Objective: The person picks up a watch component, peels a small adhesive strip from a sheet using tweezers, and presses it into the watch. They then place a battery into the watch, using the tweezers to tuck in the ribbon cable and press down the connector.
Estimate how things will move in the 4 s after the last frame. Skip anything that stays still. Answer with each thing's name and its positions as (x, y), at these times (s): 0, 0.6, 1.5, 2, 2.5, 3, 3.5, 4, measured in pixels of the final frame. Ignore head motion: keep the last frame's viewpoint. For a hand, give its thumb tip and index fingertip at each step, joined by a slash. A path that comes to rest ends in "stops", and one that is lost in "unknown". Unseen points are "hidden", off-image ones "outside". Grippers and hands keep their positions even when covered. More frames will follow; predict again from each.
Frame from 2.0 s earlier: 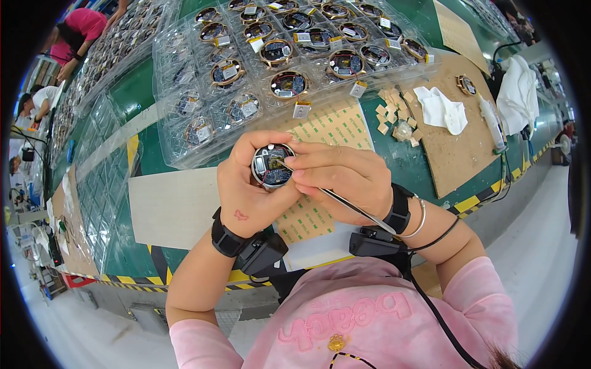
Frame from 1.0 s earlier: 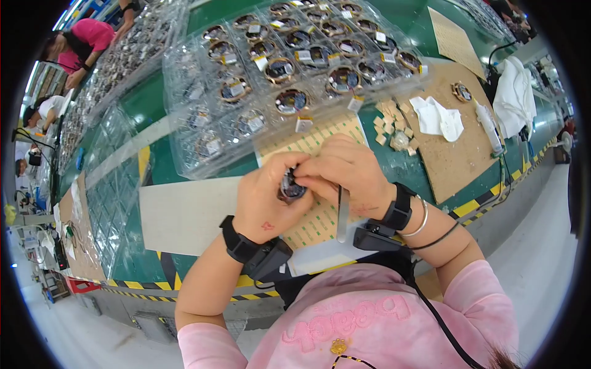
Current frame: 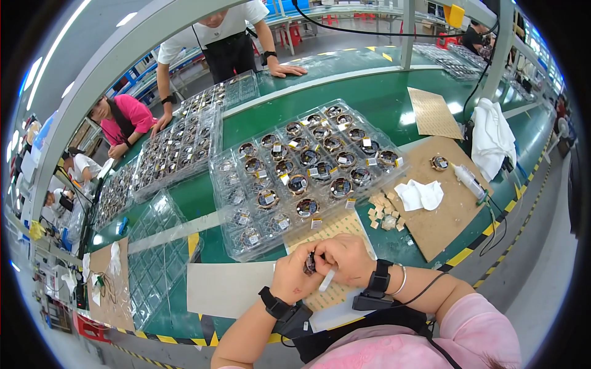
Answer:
round open watch case: (310, 264) (309, 257) (294, 250) (301, 246) (307, 248) stops
metal tweezers: (328, 280) (324, 266) (349, 204) (370, 211) (388, 218) (398, 220) (384, 220) (372, 219)
left hand: (325, 266)/(318, 244) (328, 260)/(315, 239) (313, 251)/(298, 232) (317, 250)/(303, 229) (321, 254)/(313, 233) (321, 254)/(314, 233) stops
right hand: (320, 261)/(322, 255) (318, 251)/(324, 246) (341, 218)/(347, 216) (341, 215)/(341, 213) (397, 212)/(394, 204) (394, 217)/(399, 215) (370, 206)/(363, 227) (347, 221)/(345, 216)

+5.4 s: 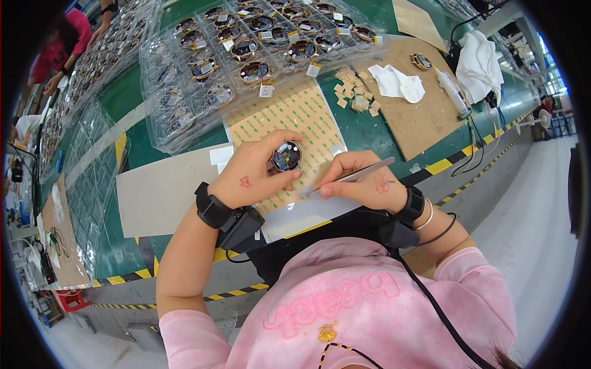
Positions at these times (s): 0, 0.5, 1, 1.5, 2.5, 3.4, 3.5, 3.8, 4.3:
round open watch case: (286, 156) (279, 155) (279, 157) (280, 157) (276, 149) (279, 149) stops
metal tweezers: (352, 175) (348, 133) (340, 138) (340, 146) (337, 162) (334, 171) (334, 171) (335, 164) (340, 153)
left hand: (296, 175)/(300, 142) (291, 173)/(299, 138) (286, 176)/(295, 139) (286, 175)/(294, 141) (282, 155)/(288, 135) (282, 157)/(289, 134) (282, 157)/(289, 134) (282, 157)/(290, 136) (285, 150)/(295, 131)
right hand: (325, 193)/(330, 186) (318, 138)/(322, 139) (309, 148)/(312, 145) (305, 153)/(309, 148) (306, 161)/(310, 150) (307, 158)/(310, 152) (307, 158)/(311, 152) (304, 160)/(310, 151) (307, 153)/(309, 145)

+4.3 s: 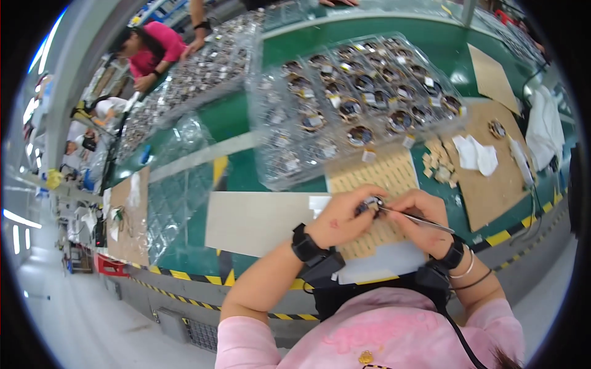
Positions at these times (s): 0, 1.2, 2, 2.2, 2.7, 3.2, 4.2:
round open watch case: (370, 207) (366, 204) (364, 195) (355, 187) (362, 172) (364, 176) (362, 191)
metal tweezers: (417, 220) (471, 182) (468, 186) (435, 181) (372, 217) (366, 216) (400, 185)
small silver battery with yellow tape: hidden hidden hidden (340, 198) (354, 192) (359, 190) (369, 186)
left hand: (372, 209)/(383, 193) (373, 222)/(380, 190) (371, 215)/(376, 177) (363, 205)/(365, 163) (351, 213)/(359, 153) (349, 220)/(361, 158) (359, 193)/(364, 180)
right hand: (391, 215)/(393, 209) (447, 168)/(448, 169) (450, 164)/(443, 165) (420, 162)/(407, 162) (366, 201)/(362, 189) (364, 205)/(359, 196) (376, 188)/(376, 177)

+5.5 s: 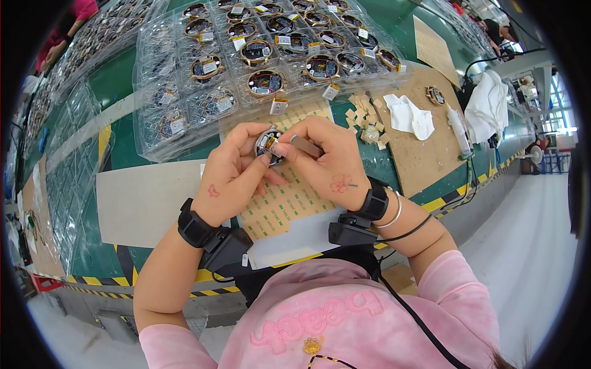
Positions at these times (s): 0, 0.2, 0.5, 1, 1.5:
metal tweezers: (304, 146) (299, 144) (297, 145) (292, 150) (305, 122)
left hand: (266, 157)/(269, 130) (262, 149)/(265, 125) stops
right hand: (282, 151)/(288, 141) (284, 147)/(280, 132) (288, 146)/(276, 129) (291, 143)/(284, 133) (282, 147)/(286, 136)

